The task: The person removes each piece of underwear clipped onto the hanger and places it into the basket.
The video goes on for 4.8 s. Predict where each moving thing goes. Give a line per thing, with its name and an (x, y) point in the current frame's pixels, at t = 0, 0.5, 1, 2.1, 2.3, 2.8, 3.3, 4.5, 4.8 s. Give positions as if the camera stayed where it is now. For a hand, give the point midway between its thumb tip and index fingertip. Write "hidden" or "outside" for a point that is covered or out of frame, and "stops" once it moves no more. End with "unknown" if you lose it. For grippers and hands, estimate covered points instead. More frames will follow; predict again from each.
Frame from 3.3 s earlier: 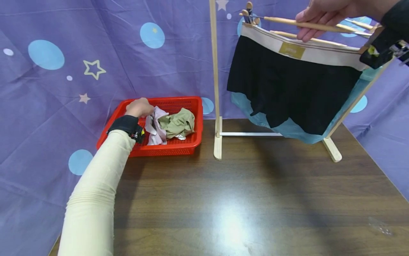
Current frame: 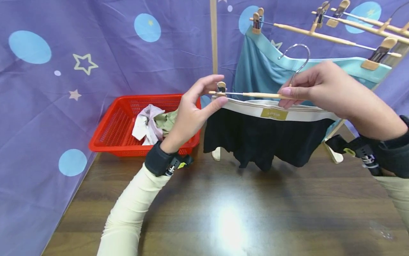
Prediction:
black boxer briefs with beige waistband: (267, 135) (261, 139) (254, 140) (249, 139) (248, 139) (247, 139) (246, 139) (243, 139) (243, 140)
wooden clip hanger: (284, 97) (276, 106) (268, 105) (261, 104) (259, 104) (259, 106) (259, 106) (257, 108) (256, 108)
left hand: (219, 89) (219, 100) (217, 102) (215, 100) (214, 100) (216, 100) (215, 100) (211, 98) (212, 98)
right hand: (275, 95) (266, 104) (259, 105) (252, 102) (250, 103) (251, 106) (250, 104) (247, 107) (247, 107)

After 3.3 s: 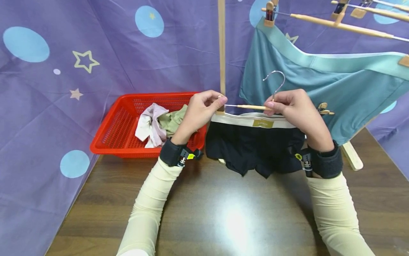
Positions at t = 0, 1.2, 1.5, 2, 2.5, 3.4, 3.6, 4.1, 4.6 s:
black boxer briefs with beige waistband: (255, 144) (251, 144) (251, 145) (251, 145) (251, 145) (260, 150) (260, 153) stops
left hand: (221, 100) (217, 99) (218, 99) (218, 99) (218, 99) (217, 99) (217, 99) (221, 98) (211, 92)

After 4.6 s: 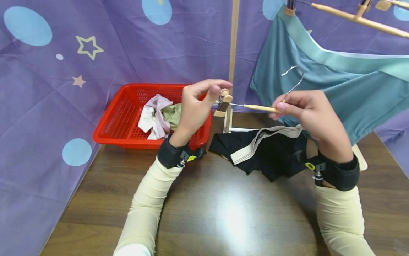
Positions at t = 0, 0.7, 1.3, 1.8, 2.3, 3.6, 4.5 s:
black boxer briefs with beige waistband: (263, 152) (261, 158) (258, 158) (255, 160) (252, 161) stops
wooden clip hanger: (279, 111) (290, 122) (307, 131) (300, 134) (295, 125) (296, 117) (297, 118)
left hand: (221, 86) (231, 90) (244, 99) (255, 110) (249, 110) (245, 113) (245, 113)
right hand: (270, 108) (284, 117) (301, 128) (294, 128) (288, 123) (291, 114) (294, 113)

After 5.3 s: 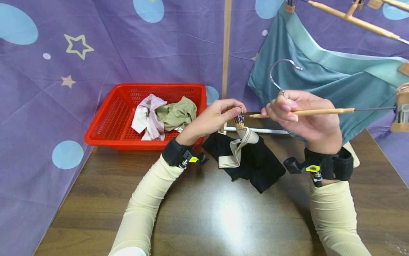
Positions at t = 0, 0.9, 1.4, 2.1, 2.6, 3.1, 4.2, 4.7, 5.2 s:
wooden clip hanger: (289, 114) (292, 115) (294, 115) (299, 115) (296, 117) (295, 118) (294, 120) stops
right hand: (284, 110) (289, 111) (291, 111) (296, 111) (293, 114) (292, 115) (292, 117) (290, 119) (289, 120)

